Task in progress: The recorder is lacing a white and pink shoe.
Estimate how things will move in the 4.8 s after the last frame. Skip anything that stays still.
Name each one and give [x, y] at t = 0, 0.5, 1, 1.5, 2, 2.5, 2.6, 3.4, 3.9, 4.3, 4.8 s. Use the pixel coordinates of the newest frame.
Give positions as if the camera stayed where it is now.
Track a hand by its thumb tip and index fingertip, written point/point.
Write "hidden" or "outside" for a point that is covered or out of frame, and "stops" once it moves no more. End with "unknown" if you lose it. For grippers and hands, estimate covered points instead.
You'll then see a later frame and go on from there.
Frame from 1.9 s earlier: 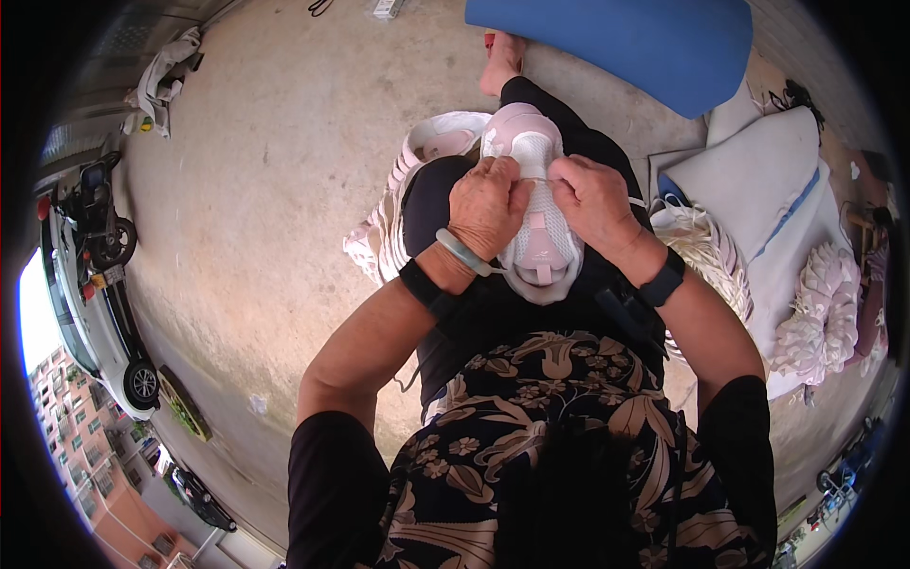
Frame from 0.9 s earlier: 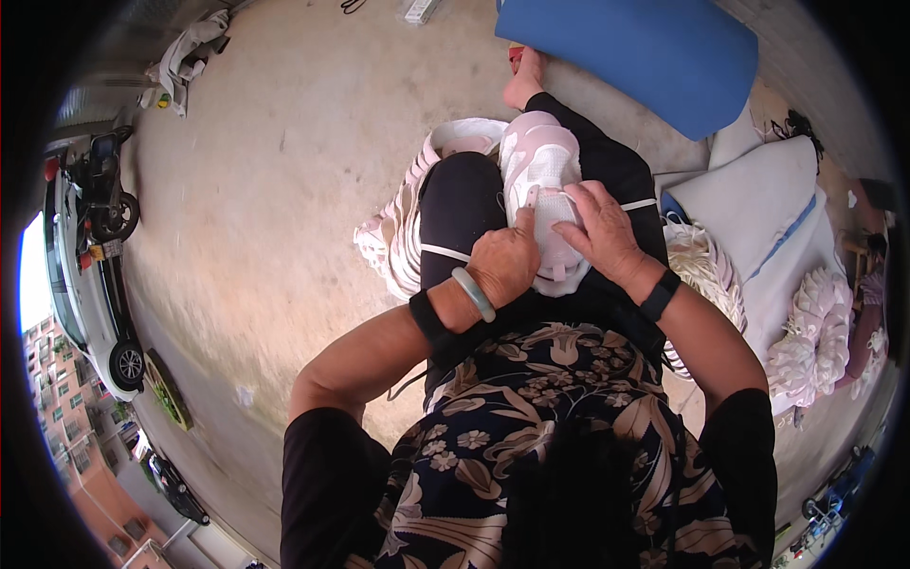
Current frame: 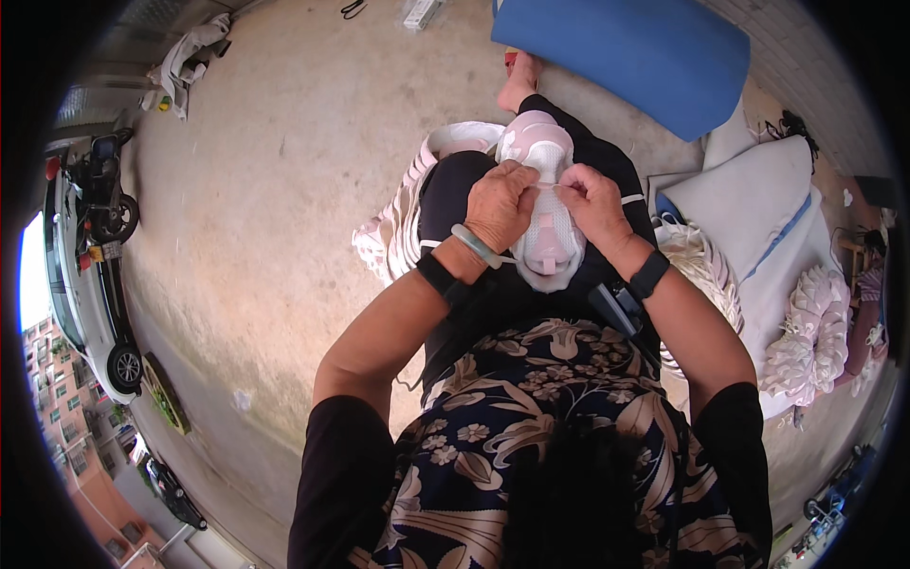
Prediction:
white shoelace: [546, 185] [543, 186] [538, 182] [526, 183] [523, 186] [516, 184] [513, 184] [538, 191] [535, 194] [521, 198] [531, 195]
left hand: [531, 194]/[537, 179] [529, 192]/[532, 179] [531, 195]/[531, 179] [530, 193]/[527, 180] [527, 197]/[525, 182] [524, 189]/[522, 182] [525, 190]/[522, 185] [526, 191]/[531, 184] [532, 184]/[530, 183] [400, 183]/[401, 183] [471, 210]/[482, 172]
right hand: [560, 187]/[566, 185] [553, 187]/[558, 185] [555, 186]/[559, 185] [550, 187]/[553, 184] [547, 189]/[548, 187] [541, 187]/[547, 185] [545, 185]/[552, 183] [569, 200]/[575, 190] [581, 197]/[584, 191] [606, 208]/[607, 191] [605, 208]/[613, 205]

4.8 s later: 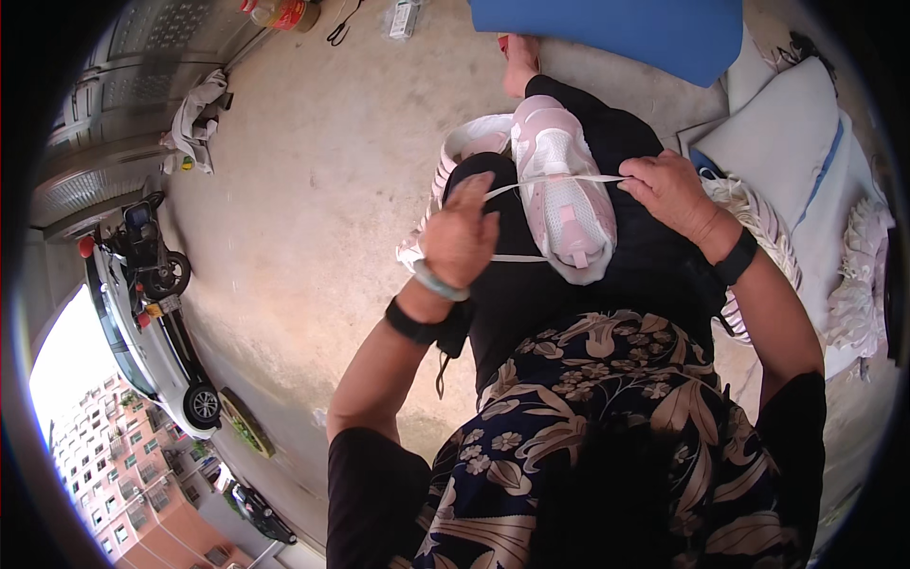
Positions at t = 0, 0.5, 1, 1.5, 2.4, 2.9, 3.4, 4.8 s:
white shoelace: [560, 176] [550, 166] [552, 157] [554, 158] [552, 168] [555, 163] [565, 166] [557, 175]
left hand: [490, 215]/[490, 176] [377, 200]/[384, 192] [264, 218]/[263, 214] [221, 227]/[222, 217] [122, 287]/[121, 276] [102, 287]/[105, 281] [222, 242]/[225, 252] [564, 218]/[562, 211]
right hand: [627, 184]/[635, 179] [657, 193]/[671, 207] [738, 153]/[747, 152] [860, 199]/[861, 203] unknown

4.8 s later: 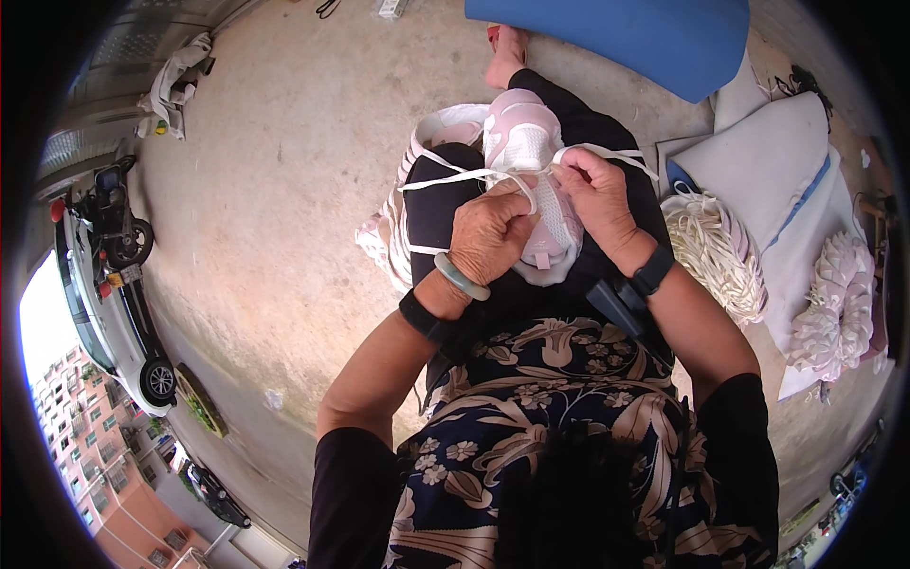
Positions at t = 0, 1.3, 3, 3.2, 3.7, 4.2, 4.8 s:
white shoelace: [529, 172] [509, 167] [510, 155] [508, 159] [507, 164] [515, 158] [508, 141]
left hand: [532, 216]/[530, 209] [485, 178]/[490, 188] [510, 200]/[496, 167] [507, 198]/[494, 181] [494, 203]/[491, 183] [496, 195]/[500, 182] [507, 191]/[514, 183]
right hand: [557, 170]/[561, 167] [530, 211]/[519, 185] [535, 196]/[524, 167] [528, 189]/[518, 165] [517, 196]/[516, 170] [525, 184]/[522, 162] [519, 188]/[519, 180]

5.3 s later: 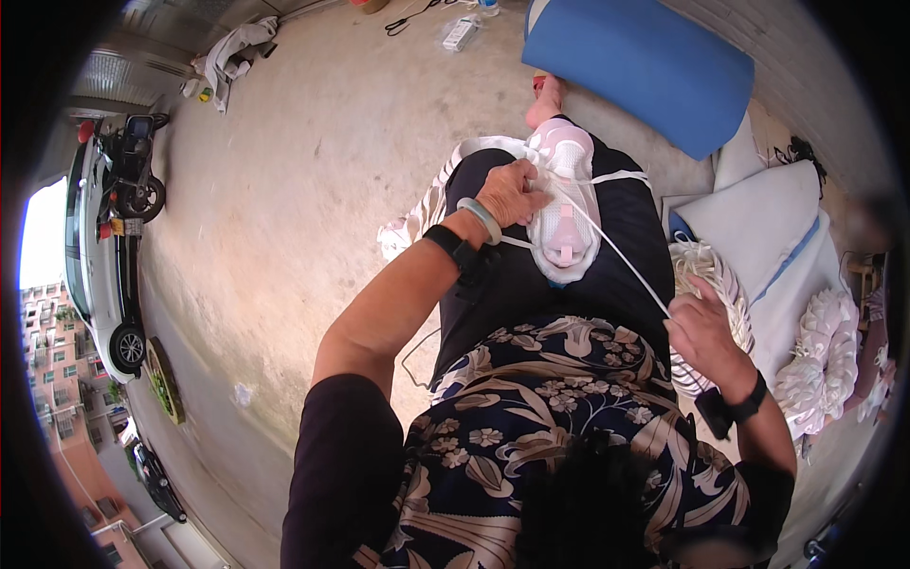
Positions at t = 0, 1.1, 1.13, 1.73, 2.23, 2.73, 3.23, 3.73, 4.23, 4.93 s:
white shoelace: [559, 186] [573, 191] [573, 190] [555, 181] [552, 181] [553, 181] [556, 183] [557, 187] [567, 181] [577, 182]
left hand: [544, 196]/[536, 183] [549, 185]/[558, 172] [546, 184]/[555, 172] [530, 154]/[539, 141] [527, 184]/[519, 186] [545, 166]/[554, 160] [551, 177]/[553, 172] [550, 189]/[545, 183] [544, 180]/[540, 168] [561, 198]/[550, 137]
right hand: [667, 322]/[677, 325] [680, 284]/[687, 282] [667, 267]/[674, 261] [579, 234]/[592, 234] [589, 262]/[599, 263] [616, 308]/[627, 306] [638, 333]/[646, 333] [682, 389]/[688, 388] [641, 230]/[647, 229] [588, 183]/[587, 173]

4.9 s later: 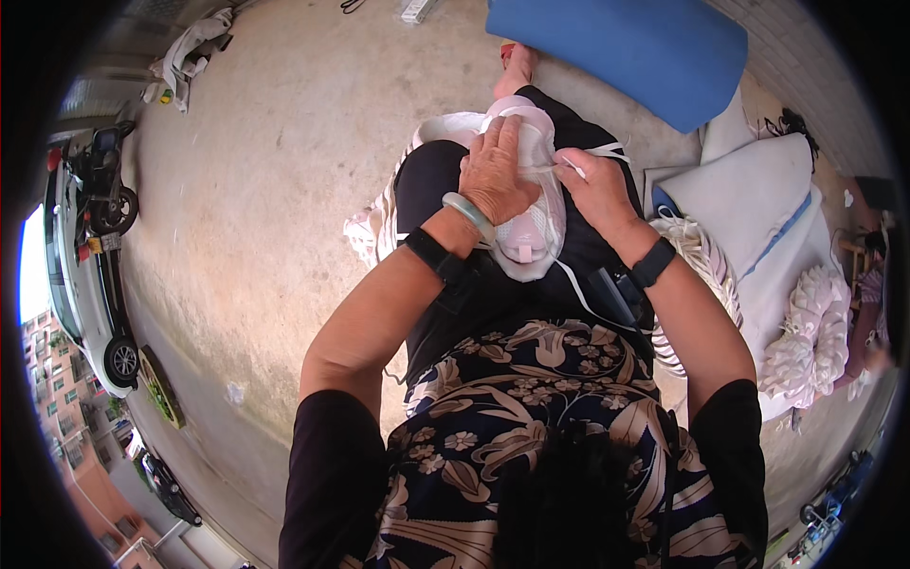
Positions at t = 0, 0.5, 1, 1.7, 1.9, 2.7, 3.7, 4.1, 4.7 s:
white shoelace: [547, 168] [548, 167] [546, 186] [543, 176] [545, 177] [559, 177] [520, 177] [535, 184] [553, 185]
left hand: [529, 187]/[514, 118] [535, 185]/[515, 110] [531, 184]/[514, 103] [527, 186]/[515, 141] [526, 187]/[515, 142] [536, 177]/[534, 174] [296, 340]/[299, 358] [192, 346]/[214, 358] [189, 421]/[218, 421]
right hand: [560, 169]/[559, 157] [552, 163]/[555, 159] [545, 200]/[548, 167] [560, 187]/[551, 161] [561, 190]/[560, 162] [551, 181]/[548, 169] [580, 141]/[579, 142] [561, 170]/[562, 170] [564, 154]/[564, 150]

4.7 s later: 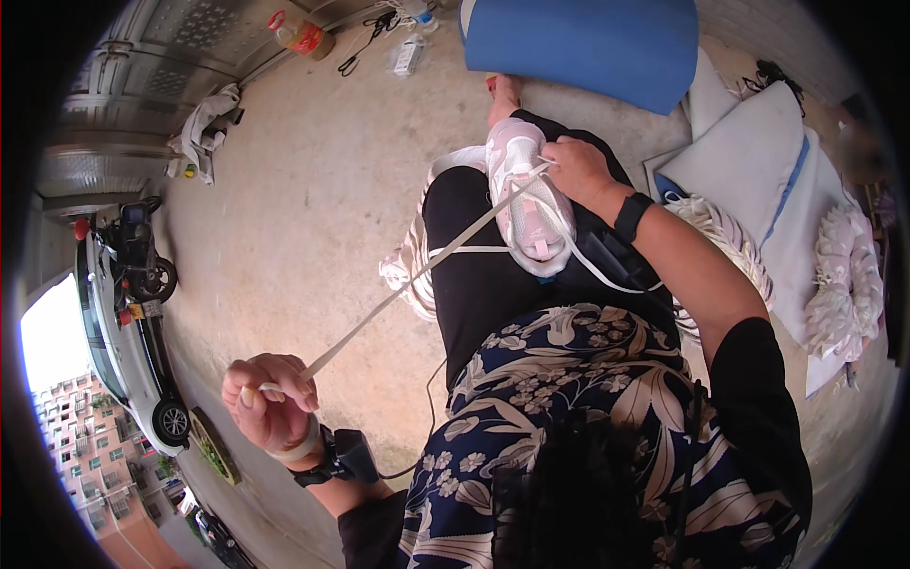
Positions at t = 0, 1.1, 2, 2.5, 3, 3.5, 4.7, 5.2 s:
white and pink shoe: [529, 196] [520, 228] [520, 228] [520, 228] [520, 228] [520, 228] [403, 219] [421, 216]
white shoelace: [533, 178] [511, 215] [495, 184] [529, 130] [598, 186] [601, 212] [524, 210] [526, 220]
left hand: [244, 391]/[270, 399] [373, 262]/[380, 263] [494, 193]/[485, 159] [527, 174]/[544, 157] [545, 275]/[548, 295] [554, 256]/[554, 269] [606, 283]/[594, 282] [609, 281]/[600, 278]
right hand: [554, 160]/[553, 156] [528, 178]/[525, 186] [504, 183]/[497, 189] [576, 27]/[568, 27] outside [690, 64]/[687, 68] [524, 172]/[527, 167] [522, 184]/[524, 181]

